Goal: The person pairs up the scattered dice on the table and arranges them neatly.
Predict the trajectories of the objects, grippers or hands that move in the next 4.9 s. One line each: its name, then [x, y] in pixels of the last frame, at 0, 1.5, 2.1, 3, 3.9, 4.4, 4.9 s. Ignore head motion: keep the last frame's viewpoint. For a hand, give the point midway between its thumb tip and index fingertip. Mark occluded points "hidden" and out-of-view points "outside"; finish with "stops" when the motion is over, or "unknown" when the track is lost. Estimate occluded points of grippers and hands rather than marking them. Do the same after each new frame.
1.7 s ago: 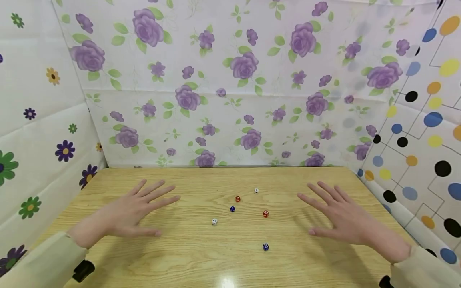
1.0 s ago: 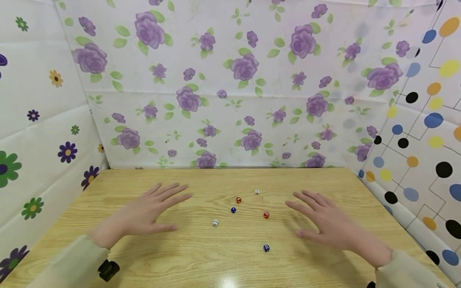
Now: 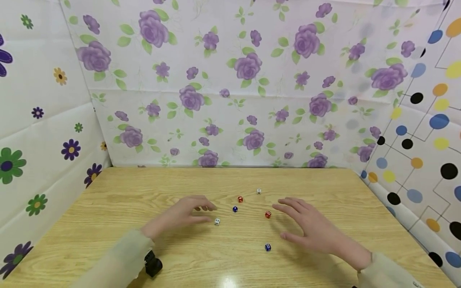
white die: [217, 222] [218, 229] [218, 231] [221, 238] [231, 251] stops
left hand: [212, 213] [217, 228] [216, 230] [218, 238] [228, 251] stops
right hand: [272, 216] [266, 224] [266, 225] [259, 234] [250, 247] [241, 248] [235, 249]

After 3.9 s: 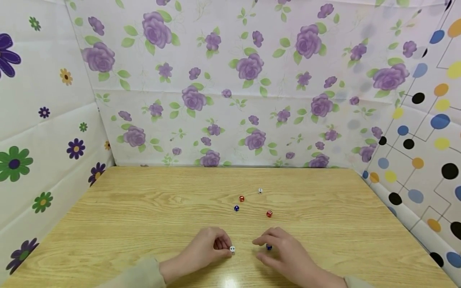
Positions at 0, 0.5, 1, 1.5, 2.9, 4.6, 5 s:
right hand: [252, 246] [242, 246] [237, 247] [235, 253] [233, 256] [243, 218] [251, 198]

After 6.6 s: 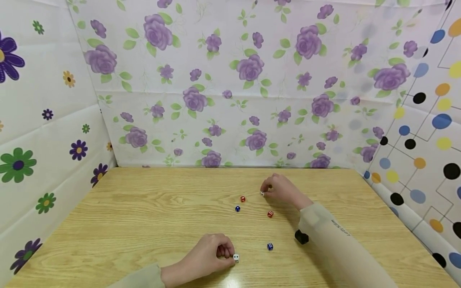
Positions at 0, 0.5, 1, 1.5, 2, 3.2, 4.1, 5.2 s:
white die: [263, 194] [262, 199] [265, 201] [269, 205] [276, 211] [278, 246] [257, 260] [242, 258]
right hand: [259, 192] [259, 198] [261, 200] [266, 203] [272, 211] [273, 245] [254, 258] [239, 257]

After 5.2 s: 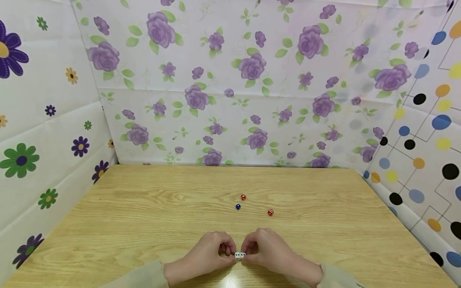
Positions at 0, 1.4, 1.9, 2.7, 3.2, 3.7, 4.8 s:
blue die: [238, 206] [238, 206] [238, 206] [238, 206] [238, 206] [238, 206] [234, 223]
left hand: [233, 254] [233, 255] [232, 256] [228, 212] [234, 204] [235, 205] [231, 222]

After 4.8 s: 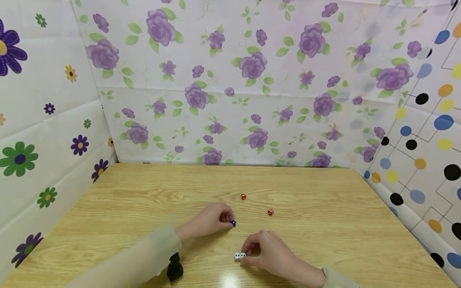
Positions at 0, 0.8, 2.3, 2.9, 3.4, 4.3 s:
blue die: [233, 223] [233, 235] [236, 241] [237, 241] [236, 241] hidden
left hand: [231, 222] [230, 234] [234, 240] stops
right hand: [239, 256] [239, 256] [239, 256] [239, 255] [257, 234] [266, 242]

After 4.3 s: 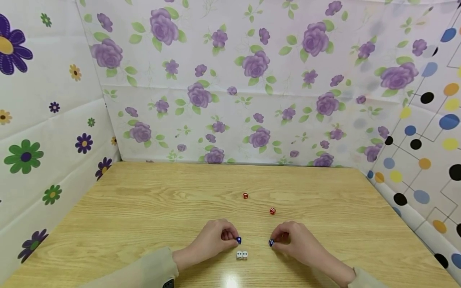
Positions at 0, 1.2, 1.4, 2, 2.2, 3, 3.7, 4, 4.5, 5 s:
blue die: [272, 242] [252, 240] [248, 240] [244, 240] stops
right hand: [268, 241] [249, 239] [245, 239] [242, 239] stops

